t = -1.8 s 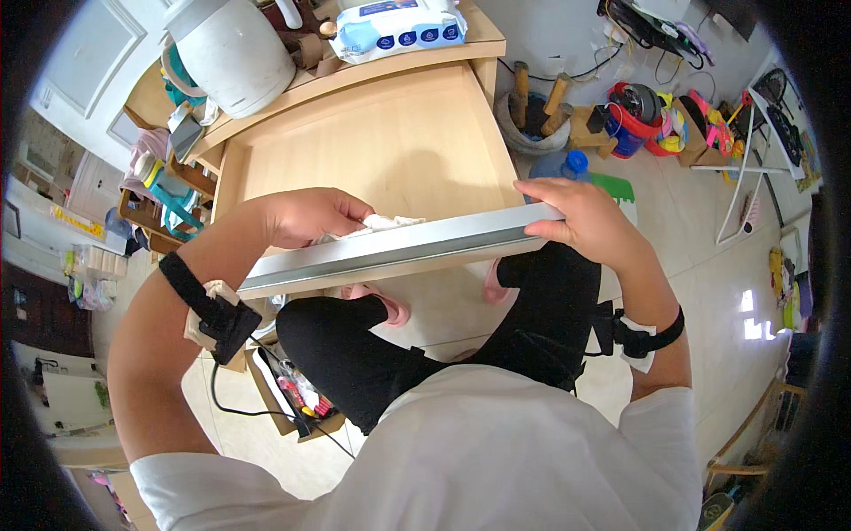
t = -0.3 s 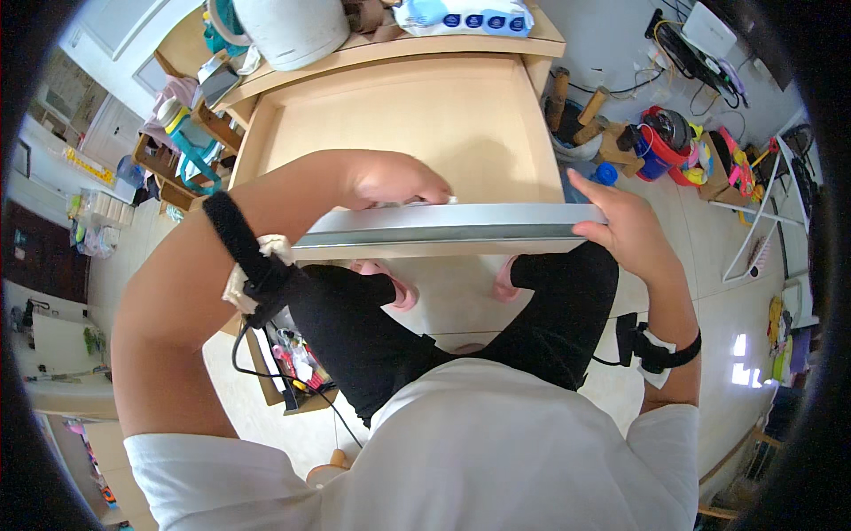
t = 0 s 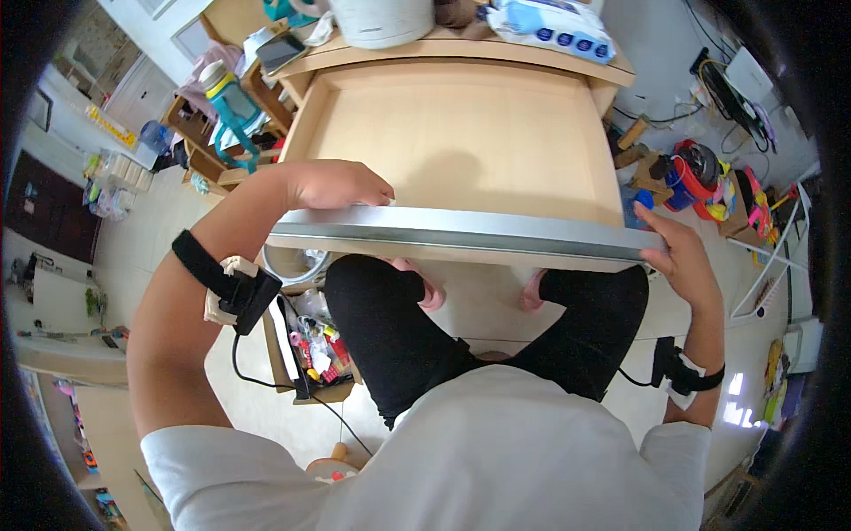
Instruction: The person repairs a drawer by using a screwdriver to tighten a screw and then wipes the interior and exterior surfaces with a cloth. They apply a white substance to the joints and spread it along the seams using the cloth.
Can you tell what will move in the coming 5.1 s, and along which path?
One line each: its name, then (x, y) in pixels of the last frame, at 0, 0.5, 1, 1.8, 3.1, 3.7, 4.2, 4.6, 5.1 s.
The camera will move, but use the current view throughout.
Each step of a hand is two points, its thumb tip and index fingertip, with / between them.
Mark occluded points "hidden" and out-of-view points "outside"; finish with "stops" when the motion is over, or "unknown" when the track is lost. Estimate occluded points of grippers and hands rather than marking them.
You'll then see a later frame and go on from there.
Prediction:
larger white wiping cloth: (388, 203) hidden hidden hidden (295, 203) (276, 203) (284, 198) (308, 202) (396, 151)
left hand: (384, 205)/(390, 208) (380, 200)/(385, 200) (290, 200)/(295, 209) (265, 188)/(271, 187) (241, 199)/(250, 188) (241, 201)/(249, 190) (240, 201)/(249, 190) (238, 205)/(247, 192) (233, 206)/(243, 192)
right hand: (640, 259)/(643, 205) (417, 227)/(411, 199) (419, 227)/(409, 198) (302, 218)/(312, 184) (284, 181)/(284, 189) (258, 189)/(261, 200) (268, 182)/(270, 191) (295, 185)/(293, 193) (380, 135)/(372, 138)

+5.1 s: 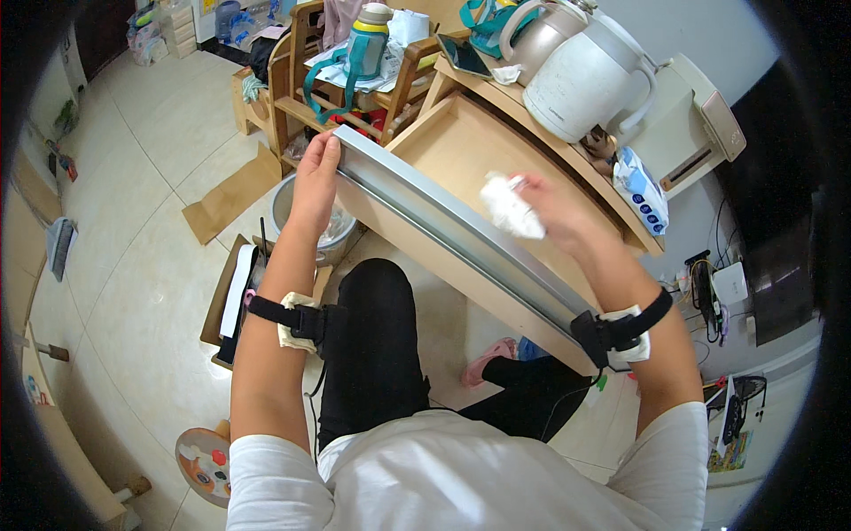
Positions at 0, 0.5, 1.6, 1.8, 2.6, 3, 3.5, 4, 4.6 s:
larger white wiping cloth: (511, 207) (427, 246) (352, 174) (382, 194) (352, 181) (378, 177) (364, 214) (338, 172) (342, 178)
left hand: (332, 139)/(343, 133) (383, 235)/(394, 213) (356, 190)/(351, 180) (384, 210)/(379, 201) (361, 195)/(350, 176) (384, 199)/(379, 179) (355, 228)/(348, 208) (341, 176)/(342, 169) (352, 182)/(351, 178)
right hand: (510, 188)/(497, 184) (450, 224)/(434, 210) (467, 225)/(463, 199) (468, 224)/(463, 199) (473, 225)/(468, 200) (473, 225)/(469, 200) (478, 225)/(480, 209) (484, 228)/(485, 213) (439, 216)/(444, 186)

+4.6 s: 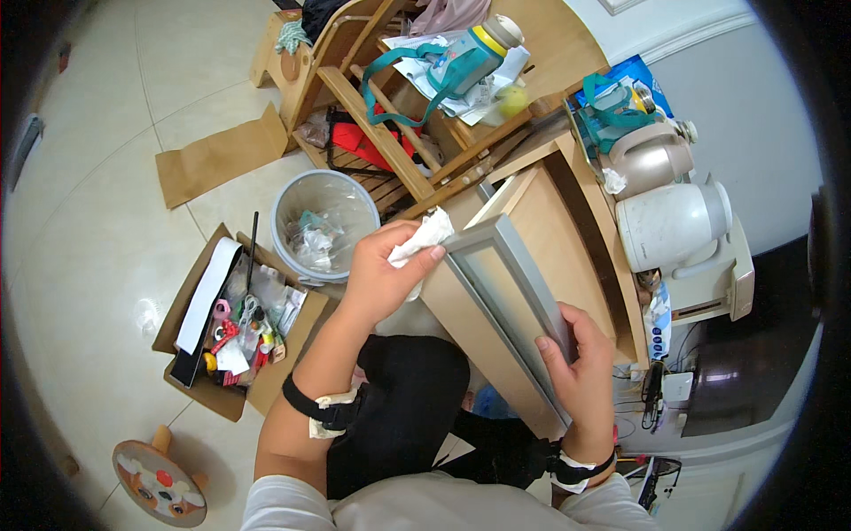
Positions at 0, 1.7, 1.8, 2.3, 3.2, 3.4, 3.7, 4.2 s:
larger white wiping cloth: (423, 239) (533, 309) (540, 320) (589, 424) (559, 167) (631, 329) (589, 398) (588, 407)
small crumpled white wipe: (613, 181) (613, 181) (613, 181) (613, 181) (613, 181) (613, 181) (613, 181) (589, 155)
left hand: (439, 253)/(433, 241) (529, 331)/(550, 311) (533, 343)/(555, 324) (583, 447)/(600, 433) (557, 176)/(560, 156) (648, 320)/(638, 304) (627, 241)/(620, 227) (594, 156)/(592, 145)
right hand: (539, 341)/(554, 310) (570, 412)/(590, 384) (569, 413)/(590, 385) (581, 451)/(621, 413) (602, 438)/(638, 397) (625, 421)/(656, 374) (600, 394)/(604, 377) (596, 404)/(601, 385)

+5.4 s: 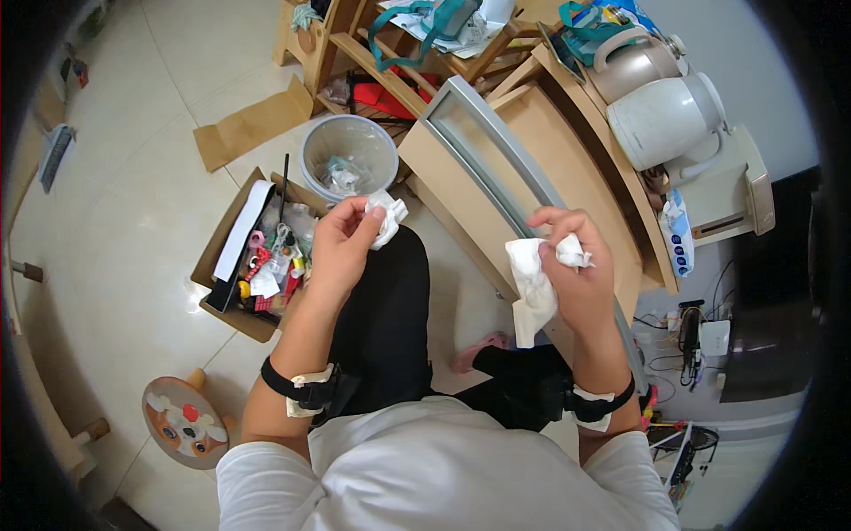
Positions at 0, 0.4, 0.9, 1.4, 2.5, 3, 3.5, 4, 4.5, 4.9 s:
larger white wiping cloth: (536, 279) (538, 279) (631, 203) (619, 217) (587, 241) stops
small crumpled white wipe: (384, 218) (370, 214) (352, 221) (371, 224) (472, 149) (481, 164) (486, 166) (504, 211) (495, 171) (509, 182)
left hand: (378, 210)/(381, 207) (366, 207)/(368, 202) (344, 214)/(348, 210) (367, 220)/(365, 213) (481, 174)/(484, 160) (482, 181)/(489, 170) (481, 182)/(489, 172) (492, 205)/(496, 201) (493, 186)/(496, 172) (499, 194)/(505, 187)
right hand: (543, 246)/(547, 245) (538, 214)/(527, 222) (637, 175)/(647, 165) (604, 166)/(603, 158) (562, 229)/(570, 213) stops

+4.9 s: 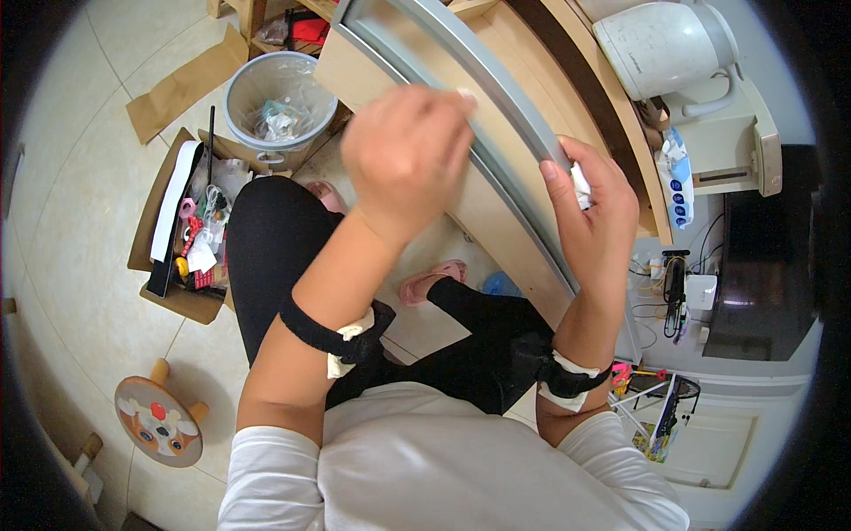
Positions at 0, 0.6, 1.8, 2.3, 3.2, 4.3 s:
small crumpled white wipe: (465, 97) hidden (510, 130) (452, 74) (451, 90) (419, 60)
left hand: (451, 112)/(459, 101) (467, 122)/(467, 125) (483, 128)/(480, 132) (459, 103)/(454, 105) (443, 98)/(438, 114) (415, 75)/(410, 89)

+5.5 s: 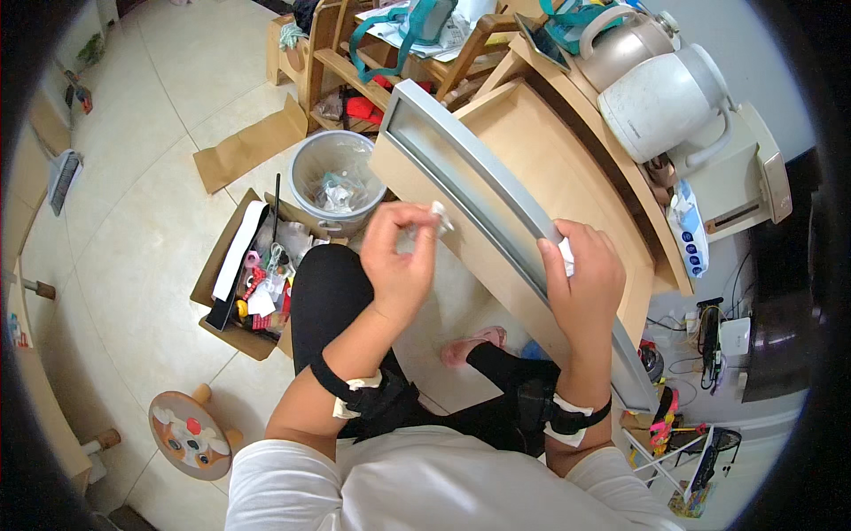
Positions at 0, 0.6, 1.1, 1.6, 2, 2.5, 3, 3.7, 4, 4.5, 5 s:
larger white wiping cloth: (566, 256) (564, 259) (561, 260) (552, 235) (486, 151) (494, 162) (473, 150) (466, 156) (501, 124) (485, 164) (474, 168)
small crumpled white wipe: (437, 219) (385, 138) (382, 139) (404, 164) (363, 141) (392, 144) (388, 150) (383, 159) (403, 145) (451, 124) (487, 106)
left hand: (431, 220)/(428, 221) (389, 130)/(387, 124) (384, 136)/(385, 126) (400, 152)/(400, 144) (363, 135)/(360, 126) (395, 147)/(398, 133) (393, 148)/(398, 135) (387, 158)/(393, 152) (411, 154)/(416, 147) (456, 127)/(458, 123) (480, 104)/(483, 100)
right hand: (546, 242)/(559, 231) (544, 245)/(557, 231) (540, 248)/(555, 231) (523, 230)/(540, 209) (458, 149)/(472, 126) (468, 166)/(480, 149) (443, 163)/(457, 146) (440, 157)/(449, 156) (477, 125)/(485, 137) (473, 175)/(472, 161) (470, 185)/(468, 160)

